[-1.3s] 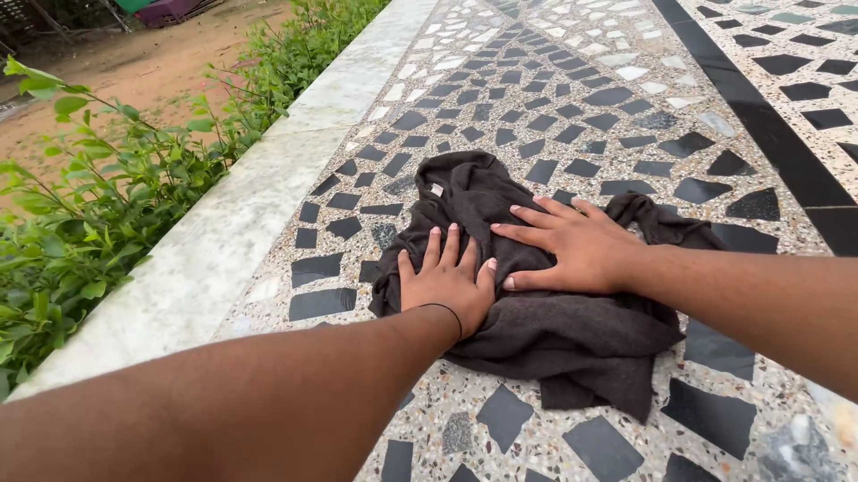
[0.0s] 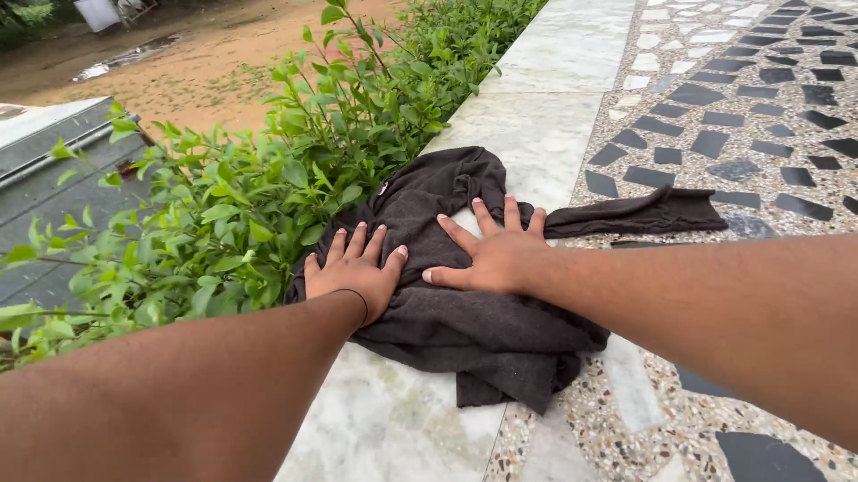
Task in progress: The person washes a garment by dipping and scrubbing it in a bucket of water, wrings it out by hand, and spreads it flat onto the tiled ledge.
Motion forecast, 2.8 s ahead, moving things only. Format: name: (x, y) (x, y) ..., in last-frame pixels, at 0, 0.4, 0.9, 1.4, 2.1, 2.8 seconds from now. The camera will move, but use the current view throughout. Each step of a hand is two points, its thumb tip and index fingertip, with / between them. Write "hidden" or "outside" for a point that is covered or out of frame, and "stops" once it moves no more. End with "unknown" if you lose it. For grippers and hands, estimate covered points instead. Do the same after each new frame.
dark brown garment: (449, 288) (419, 393) (580, 330) (727, 295) (701, 290) outside
left hand: (399, 253)/(379, 225) (389, 363)/(355, 309) (574, 282)/(543, 239) (717, 261)/(681, 212) (649, 227)/(642, 199) outside
right hand: (428, 281)/(442, 219) (413, 414)/(405, 314) (593, 314)/(611, 237) (731, 291)/(792, 221) (666, 279)/(701, 240) outside

